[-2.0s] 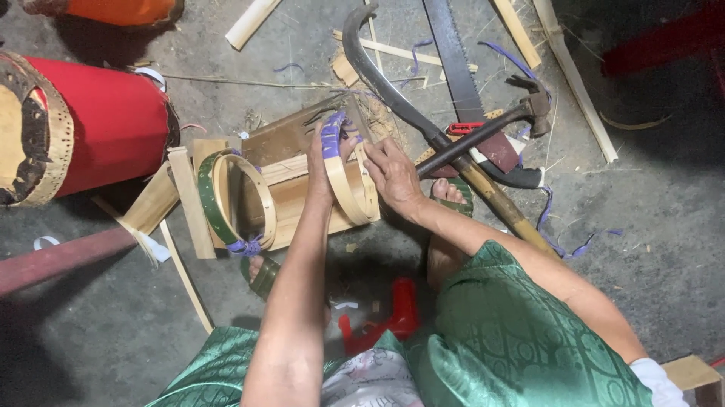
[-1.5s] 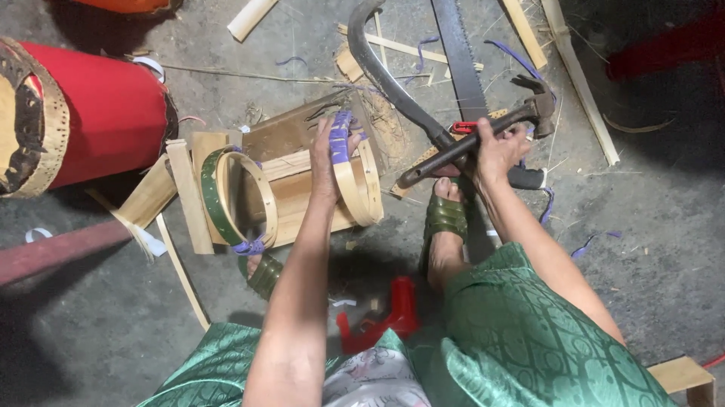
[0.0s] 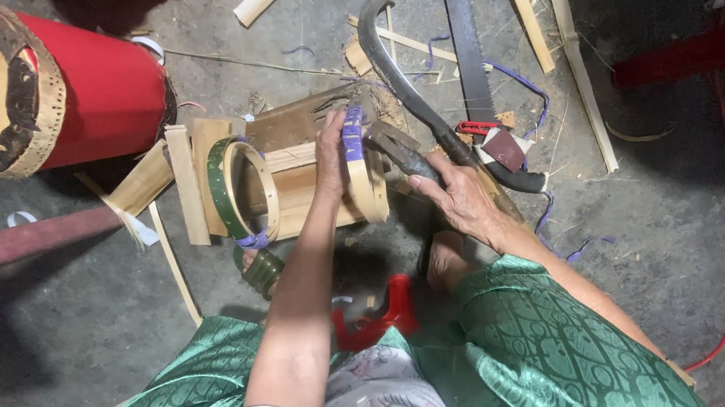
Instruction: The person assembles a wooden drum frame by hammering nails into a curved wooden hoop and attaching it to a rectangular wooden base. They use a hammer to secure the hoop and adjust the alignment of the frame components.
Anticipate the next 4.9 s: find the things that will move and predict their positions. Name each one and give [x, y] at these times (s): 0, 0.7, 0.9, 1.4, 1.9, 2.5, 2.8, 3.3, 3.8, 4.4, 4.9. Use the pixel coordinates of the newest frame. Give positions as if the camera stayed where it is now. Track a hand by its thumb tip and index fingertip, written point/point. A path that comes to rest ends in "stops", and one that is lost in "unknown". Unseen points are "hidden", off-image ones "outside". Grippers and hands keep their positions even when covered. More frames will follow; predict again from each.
wooden drum frame with two hoops: [299, 181] [302, 182] [302, 181] [303, 179] [298, 177] [296, 176] [296, 176] [296, 178] [293, 174] [290, 169] [301, 196]
claw hammer: [417, 170] [424, 172] [420, 171] [426, 172] [433, 170] [414, 183] [430, 175] [507, 135] [510, 129] stops
left hand: [355, 112]/[363, 118] [352, 112]/[357, 123] [357, 108]/[363, 124] [377, 122]/[375, 124] [370, 132]/[365, 128] [371, 134]/[363, 124] [376, 130]/[366, 123] [365, 133]/[360, 122] [372, 128]/[367, 120] [370, 127]/[366, 110] [364, 135]/[351, 121]
right hand: [413, 179]/[418, 171] [417, 179]/[423, 176] [412, 181]/[418, 175] [419, 185]/[425, 179] [428, 181]/[435, 175] [413, 192]/[415, 173] [425, 179]/[428, 163] [492, 136]/[506, 127] [378, 184]/[381, 192] [375, 190]/[379, 192] [385, 195]/[389, 194]

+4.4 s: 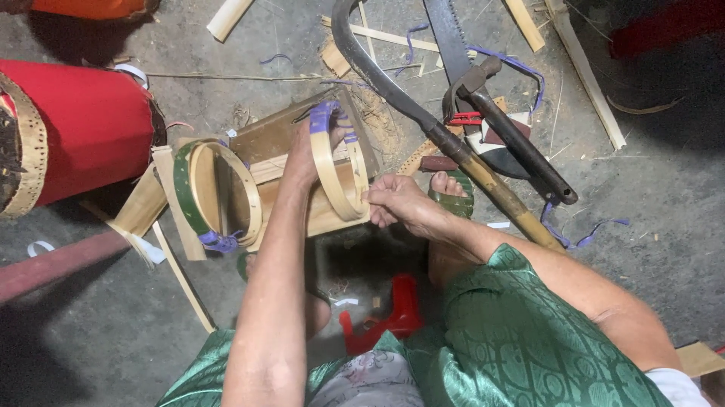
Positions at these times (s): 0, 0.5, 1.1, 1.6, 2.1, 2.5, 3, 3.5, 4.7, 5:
wooden drum frame with two hoops: [276, 184] [291, 210] [295, 214] [291, 207] [293, 215] [289, 206] [295, 218] [296, 221] outside outside
left hand: [352, 133]/[348, 116] [347, 142]/[335, 128] [346, 140]/[340, 133] [352, 145]/[348, 137] [349, 145]/[341, 134] [352, 144]/[342, 129] [360, 165]/[345, 152] [360, 169]/[350, 160] [267, 376]/[227, 334] outside
right hand: [365, 196]/[370, 198] [377, 200]/[381, 199] [381, 201]/[383, 200] [375, 206]/[379, 204] [366, 205]/[374, 199] [373, 204]/[374, 206] [371, 208]/[369, 202] [374, 210]/[377, 209] outside/[360, 307] outside

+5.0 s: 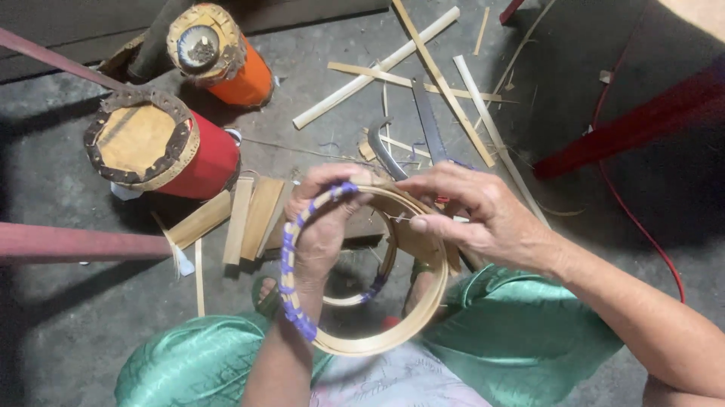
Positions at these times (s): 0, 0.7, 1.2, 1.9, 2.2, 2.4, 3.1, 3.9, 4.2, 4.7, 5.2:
wooden drum frame with two hoops: [372, 258] [340, 280] [363, 268] [309, 262] [288, 263] [283, 267] [284, 275] [266, 282] [269, 282] [278, 279] [281, 277]
claw hammer: [459, 215] [459, 215] [459, 215] [474, 214] [478, 213] [471, 203] [407, 230] [436, 229] [403, 242] [411, 240] [403, 237]
left hand: [372, 197]/[359, 175] [367, 278]/[359, 256] [373, 200]/[370, 189] [310, 200]/[307, 192] [293, 212]/[303, 198] [288, 215]/[302, 203] [309, 216]/[321, 207] [311, 230]/[325, 220] [314, 224]/[326, 219] [319, 215]/[329, 209] [319, 213]/[325, 207]
right hand: [414, 229]/[396, 189] [399, 274]/[383, 238] [400, 222]/[388, 196] [449, 208]/[456, 200] [461, 201]/[471, 195] [461, 196]/[472, 195] [415, 237]/[392, 230] [438, 243]/[415, 223] [412, 254]/[388, 245] [423, 250]/[392, 236] [413, 246]/[382, 231]

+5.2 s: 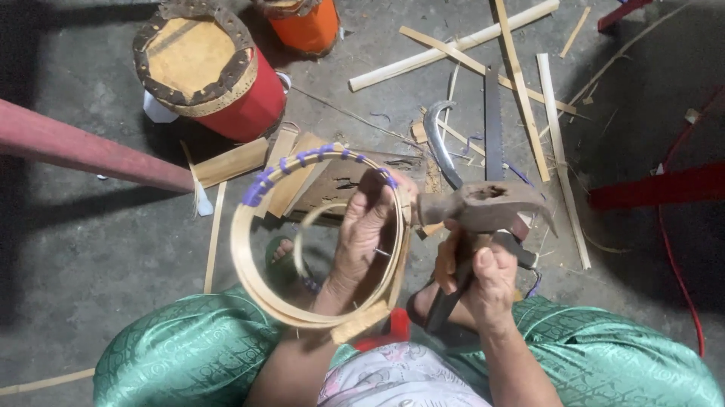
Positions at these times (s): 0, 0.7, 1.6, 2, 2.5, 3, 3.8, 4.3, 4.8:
wooden drum frame with two hoops: [331, 246] [341, 245] [383, 227] [386, 222] [412, 231] [496, 300] [472, 263] [477, 177] [442, 182]
claw hammer: [473, 235] [481, 228] [504, 202] [503, 225] [510, 221] stops
left hand: [390, 186]/[396, 181] [391, 189]/[395, 179] [389, 165]/[377, 159] [365, 157]/[359, 151] [369, 175]/[358, 161] [418, 250]/[403, 206] [440, 225]/[401, 149] [404, 198]/[382, 176] [399, 210]/[385, 201]
right hand: [486, 249]/[450, 224] [497, 240]/[461, 218] [499, 194]/[510, 191] [500, 219]/[510, 212] [430, 218]/[465, 150] [501, 266]/[496, 233] [499, 195]/[495, 172] [487, 174]/[472, 179] [457, 179]/[449, 179]

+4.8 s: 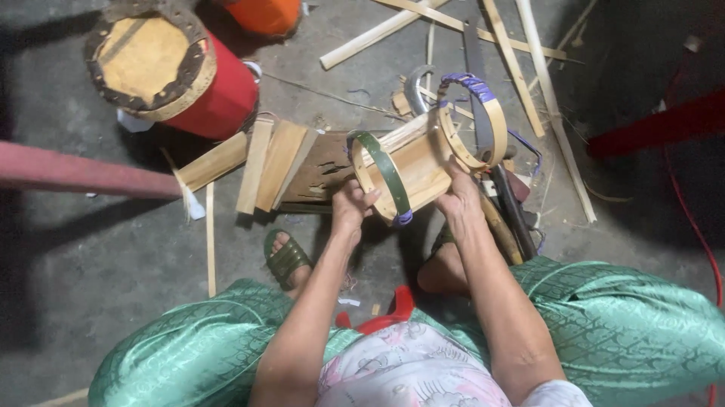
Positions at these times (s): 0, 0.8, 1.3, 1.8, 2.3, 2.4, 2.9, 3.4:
wooden drum frame with two hoops: [421, 153] [407, 56] [370, 51] [346, 61] stops
narrow pale wooden slat: [254, 166] [254, 166] [254, 166] [259, 153] [263, 155] [263, 156] [263, 161] [271, 166]
left hand: [384, 187]/[370, 180] [294, 159]/[279, 152] [260, 170]/[249, 164] [270, 173]/[250, 159] [295, 178]/[252, 158] [295, 178]/[247, 158] [298, 185]/[245, 155] [306, 191]/[253, 159]
right hand: [440, 147]/[434, 147] [417, 81]/[438, 76] [395, 81]/[408, 68] [365, 100]/[398, 72] [442, 125]/[445, 104] [478, 136]/[476, 116] [526, 194]/[524, 181] [466, 159]/[466, 155]

